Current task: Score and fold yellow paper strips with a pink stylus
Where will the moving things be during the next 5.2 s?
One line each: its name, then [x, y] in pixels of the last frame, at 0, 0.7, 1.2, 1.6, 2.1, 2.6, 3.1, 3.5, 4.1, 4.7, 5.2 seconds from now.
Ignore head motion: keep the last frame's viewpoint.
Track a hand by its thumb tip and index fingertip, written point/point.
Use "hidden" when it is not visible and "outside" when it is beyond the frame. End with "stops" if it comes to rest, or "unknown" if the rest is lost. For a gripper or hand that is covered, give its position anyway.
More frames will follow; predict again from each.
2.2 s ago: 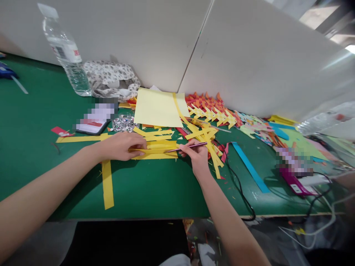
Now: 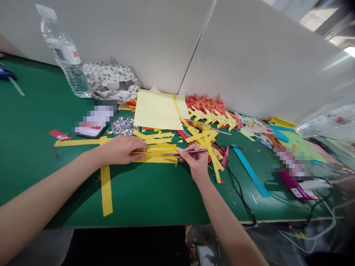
pink stylus: [187, 152] [185, 153] [196, 152] [184, 156] [182, 158] [199, 152] [197, 151] [197, 151] [197, 152] [200, 152] [177, 158]
yellow paper strip: hidden hidden hidden hidden hidden [158, 158] [158, 158] [158, 158] [158, 158] [147, 160] [145, 163]
left hand: [143, 154]/[142, 154] [143, 155]/[142, 154] [144, 154]/[142, 155] [145, 155]/[142, 154] [156, 153]/[153, 152] [157, 152]/[153, 151] [157, 153]/[154, 151] [157, 152]/[153, 152] [156, 151]/[152, 151] [138, 156]/[137, 150] [143, 156]/[137, 155]
right hand: [179, 149]/[183, 154] [177, 151]/[181, 155] [189, 148]/[193, 154] [175, 154]/[178, 158] [174, 155]/[178, 161] [190, 147]/[193, 154] [190, 146]/[193, 153] [192, 146]/[195, 152] [189, 148]/[193, 156] [193, 146]/[195, 155] [167, 157]/[170, 160]

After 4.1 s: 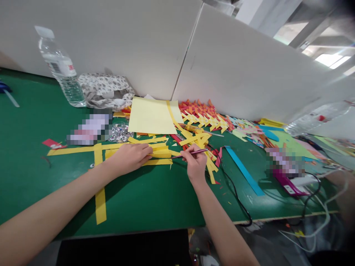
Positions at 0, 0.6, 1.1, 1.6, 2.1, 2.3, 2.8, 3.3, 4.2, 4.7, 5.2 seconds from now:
pink stylus: [190, 154] [193, 154] [170, 160] [169, 161] [176, 155] [186, 148] [178, 152] [199, 149] [188, 147] [174, 153] [170, 154]
folded yellow paper: [150, 154] [142, 155] [145, 155] [145, 153] [138, 116] [128, 119] [133, 131] [153, 138] [160, 152] [153, 153] [149, 164]
yellow paper strip: [152, 163] [142, 164] [138, 166] [140, 165] [149, 156] [152, 149] [154, 150] stops
left hand: [150, 155]/[147, 155] [132, 160]/[131, 155] [138, 161]/[131, 160] [140, 156]/[134, 157] [136, 129]/[132, 131] [131, 123]/[129, 126] [151, 150]/[151, 143] [137, 134]/[136, 130] [141, 150]/[140, 135] [147, 156]/[154, 147] [143, 169]/[153, 161]
right hand: [182, 150]/[186, 158] [185, 149]/[187, 157] [161, 160]/[163, 163] [161, 161]/[164, 164] [165, 153]/[168, 158] [179, 144]/[179, 145] [163, 155]/[169, 151] [184, 144]/[192, 140] [178, 149]/[182, 144] [172, 160]/[166, 154] [166, 161]/[162, 155]

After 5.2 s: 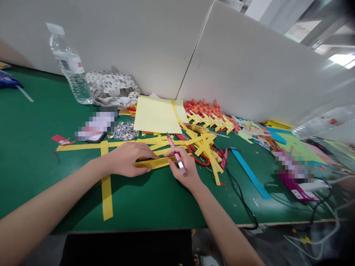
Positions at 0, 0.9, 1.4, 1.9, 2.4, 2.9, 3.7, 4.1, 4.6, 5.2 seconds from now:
pink stylus: [176, 154] [176, 155] [181, 149] [193, 150] [189, 152] [178, 155] [184, 156] [188, 155] [191, 155] [184, 156]
left hand: [149, 168]/[158, 161] [155, 163]/[158, 161] [154, 163]/[157, 159] [150, 161]/[155, 157] stops
right hand: [172, 161]/[168, 155] [170, 161]/[168, 155] [175, 150]/[173, 145] [190, 144]/[189, 149] [184, 146]/[187, 152] [174, 150]/[178, 154] [177, 151]/[182, 157] [181, 150]/[186, 156] [183, 149]/[188, 156] [179, 151]/[184, 158]

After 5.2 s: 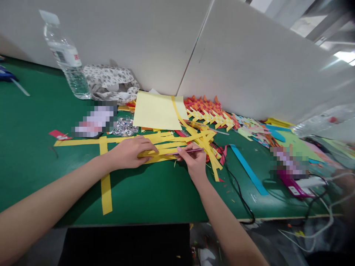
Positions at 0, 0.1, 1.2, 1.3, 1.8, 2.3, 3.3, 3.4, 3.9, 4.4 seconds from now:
pink stylus: [184, 152] [189, 151] [197, 150] [199, 149] [201, 149] [205, 149] [181, 151] [178, 152] stops
right hand: [178, 148]/[183, 154] [182, 146]/[187, 153] [189, 144]/[193, 151] [192, 144]/[195, 151] [194, 143]/[198, 150] [200, 143]/[203, 149] [174, 147]/[178, 153] [171, 147]/[175, 154] stops

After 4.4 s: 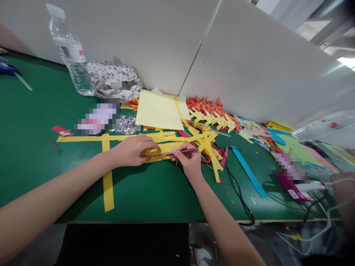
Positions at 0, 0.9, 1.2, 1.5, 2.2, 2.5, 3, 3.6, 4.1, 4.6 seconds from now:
pink stylus: [179, 152] [209, 149] [198, 150] [205, 149] [208, 149] [214, 149] [182, 151] [169, 154] [168, 155] [184, 152]
left hand: [151, 156]/[158, 152] [153, 156]/[158, 151] [153, 156]/[158, 151] [153, 156]/[158, 151] [154, 157]/[159, 151] [154, 156]/[159, 150] [135, 155]/[148, 147] [134, 158]/[144, 150] stops
right hand: [173, 148]/[178, 153] [204, 143]/[207, 149] [191, 144]/[194, 151] [198, 143]/[202, 151] [204, 143]/[206, 150] [208, 143]/[210, 150] [176, 146]/[180, 151] [163, 151]/[166, 155] [161, 153]/[165, 157] [176, 148]/[181, 155]

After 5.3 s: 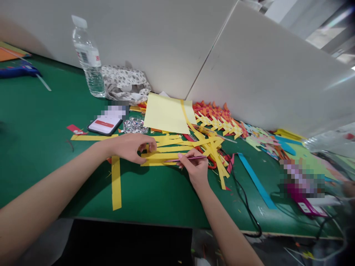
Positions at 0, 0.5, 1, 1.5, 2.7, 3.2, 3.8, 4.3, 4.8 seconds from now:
pink stylus: [187, 159] [173, 159] [188, 157] [174, 159] [173, 159] [166, 159] [165, 159] [167, 158] [171, 158]
left hand: [144, 160]/[153, 151] [142, 162]/[150, 154] [142, 162]/[149, 154] [142, 161]/[150, 154] [132, 169]/[139, 163] [132, 172]/[140, 164] stops
right hand: [179, 154]/[183, 161] [166, 156]/[170, 161] [180, 152]/[185, 160] [166, 155]/[171, 159] [167, 155]/[171, 161] [161, 156]/[164, 159] [160, 157]/[163, 159] [162, 155]/[165, 159] [165, 155]/[169, 158]

